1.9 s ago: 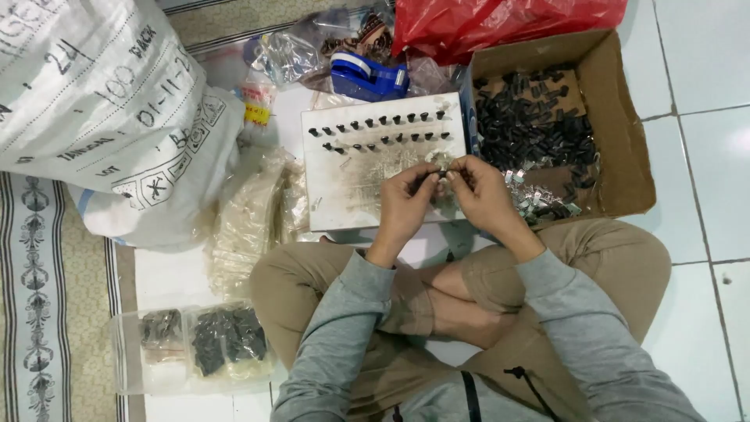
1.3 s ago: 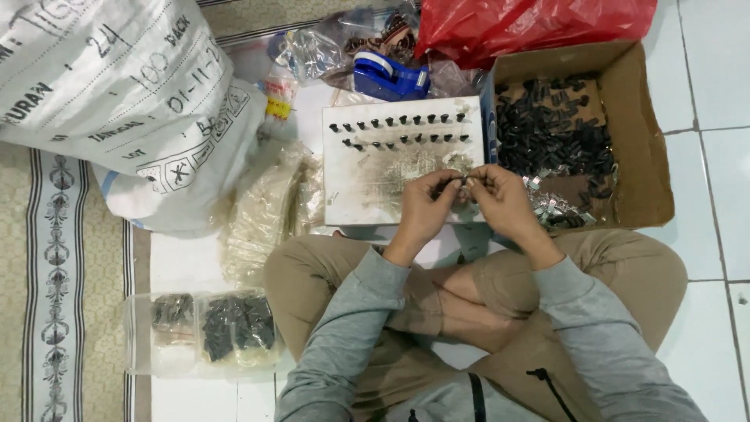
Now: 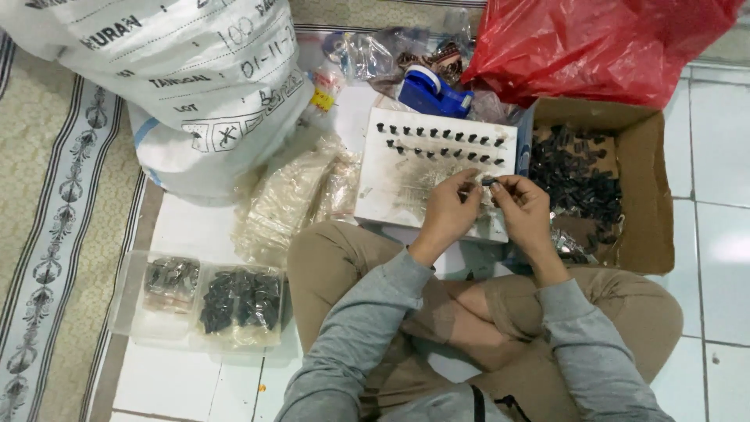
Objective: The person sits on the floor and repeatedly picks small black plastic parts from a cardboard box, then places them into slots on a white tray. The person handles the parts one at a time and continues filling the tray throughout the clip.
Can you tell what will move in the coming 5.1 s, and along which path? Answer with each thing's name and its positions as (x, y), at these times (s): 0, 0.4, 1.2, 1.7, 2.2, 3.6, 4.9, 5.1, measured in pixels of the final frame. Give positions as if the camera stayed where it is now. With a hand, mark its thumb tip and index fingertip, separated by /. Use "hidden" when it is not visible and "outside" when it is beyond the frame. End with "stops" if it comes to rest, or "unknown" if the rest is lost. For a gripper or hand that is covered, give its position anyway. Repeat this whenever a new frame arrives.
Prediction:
small black plastic part: (487, 181) (392, 143) (382, 144) (375, 141) stops
left hand: (479, 186)/(477, 172) (369, 188)/(359, 151) (376, 178)/(367, 148) (377, 184)/(364, 151) (394, 193)/(367, 164) (453, 290)/(443, 293) (545, 225)/(546, 219) (532, 225)/(532, 221)
right hand: (495, 184)/(496, 182) (394, 145)/(394, 139) (382, 144)/(383, 138) (392, 143)/(390, 136) (448, 220)/(445, 216) (467, 285)/(472, 291) (550, 171)/(547, 166) (545, 170)/(542, 174)

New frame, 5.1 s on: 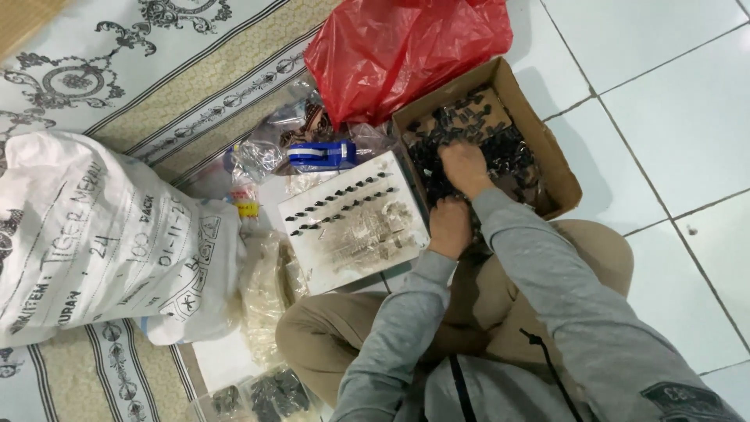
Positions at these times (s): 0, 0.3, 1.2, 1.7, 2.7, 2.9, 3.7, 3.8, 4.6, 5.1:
small black plastic part: hidden hidden hidden (460, 168) (404, 204) (403, 199) (390, 204) (389, 205) (389, 206) (393, 198)
left hand: (459, 217)/(458, 213) (458, 210)/(458, 211) (451, 177)/(450, 177) (450, 178)/(451, 174) (374, 225)/(376, 210) (376, 221)/(377, 206) (373, 217)/(376, 208) (373, 218)/(376, 209) (374, 220)/(376, 210) (370, 225)/(367, 210)
right hand: (448, 156)/(448, 161) (449, 158)/(447, 159) (460, 181)/(458, 173) (459, 174)/(462, 170) (399, 210)/(395, 208) (397, 205)/(394, 202) (386, 206)/(383, 205) (384, 209)/(381, 208) (386, 217)/(382, 207) (389, 203)/(387, 200)

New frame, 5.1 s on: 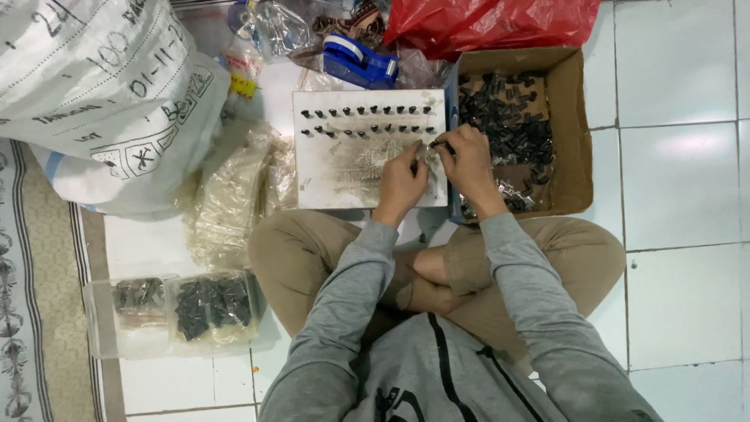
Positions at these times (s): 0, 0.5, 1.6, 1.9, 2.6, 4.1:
left hand: (422, 159)/(421, 142) (424, 161)/(424, 143) (505, 162)/(506, 151) (502, 135)/(509, 121) (514, 115)/(516, 110) (389, 182)/(393, 174)
right hand: (440, 145)/(439, 142) (433, 150)/(432, 142) (527, 144)/(527, 135) (521, 140)/(517, 140) (515, 122)/(511, 126) (430, 175)/(425, 171)

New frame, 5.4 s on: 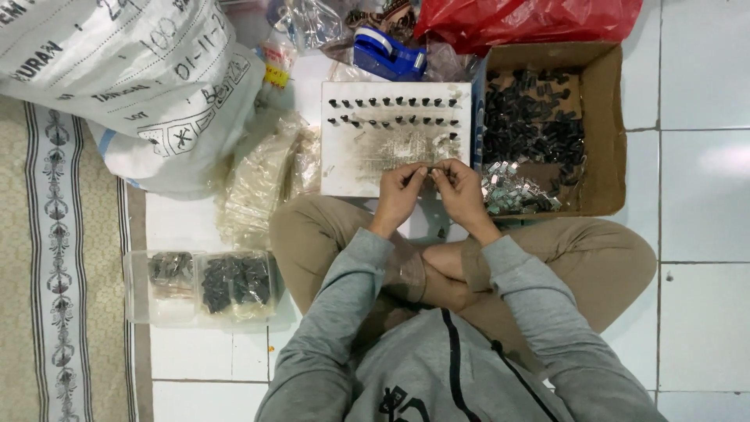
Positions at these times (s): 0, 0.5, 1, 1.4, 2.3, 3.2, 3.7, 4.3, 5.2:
small black plastic part: (429, 169) (430, 161) (443, 128) (438, 128) (451, 137) stops
left hand: (425, 166)/(431, 163) (424, 164)/(429, 156) (435, 160)/(426, 133) (437, 159)/(430, 133) (468, 169)/(472, 159) (542, 134)/(549, 129) (538, 140)/(543, 134) (548, 146)/(549, 137) (437, 163)/(441, 160)
right hand: (435, 169)/(432, 170) (432, 165)/(433, 159) (443, 134)/(447, 129) (443, 134)/(446, 128) (533, 125)/(538, 118) (563, 144)/(558, 152) (557, 141)/(552, 147) (555, 140)/(549, 144) (510, 152)/(506, 147)

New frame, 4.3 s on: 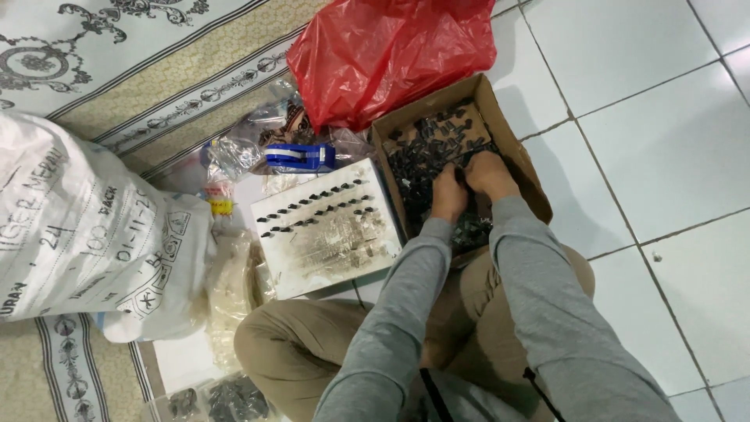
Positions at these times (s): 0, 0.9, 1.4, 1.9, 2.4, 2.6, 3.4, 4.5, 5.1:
small black plastic part: hidden (399, 209) (362, 247) (348, 254) (349, 258) (348, 257) (349, 226) (354, 218) (354, 213)
left hand: (461, 180)/(461, 169) (343, 247)/(350, 241) (342, 259)/(345, 250) (341, 259)/(344, 251) (344, 261)/(345, 254) (342, 263)/(341, 256) (344, 256)/(336, 236) (354, 251)/(344, 226) (363, 256)/(364, 248)
right hand: (469, 170)/(470, 172) (401, 215)/(400, 209) (364, 247)/(362, 244) (351, 255)/(348, 254) (350, 257)/(347, 258) (353, 258)/(351, 257) (351, 227)/(350, 225) (359, 223)/(355, 216) (381, 226)/(381, 221)

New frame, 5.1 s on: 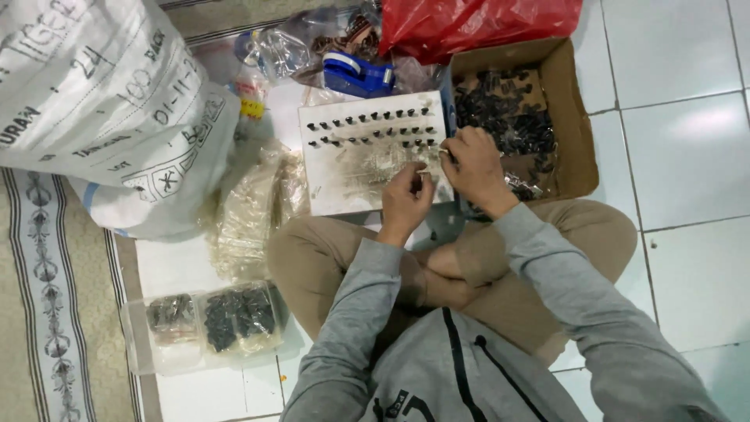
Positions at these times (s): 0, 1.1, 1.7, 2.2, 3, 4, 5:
small black plastic part: hidden hidden hidden hidden (427, 166) (403, 183) (398, 180)
left hand: (427, 175)/(428, 168) (492, 139)/(492, 138) (492, 145)/(496, 137) (491, 149)/(494, 143) (409, 186)/(409, 176) (396, 188)/(396, 179) (389, 183)/(390, 174)
right hand: (442, 154)/(445, 148) (515, 138)/(509, 136) (514, 136)/(511, 137) (512, 143)/(510, 151) (433, 169)/(428, 166) (410, 184)/(407, 185) (401, 184)/(399, 181)

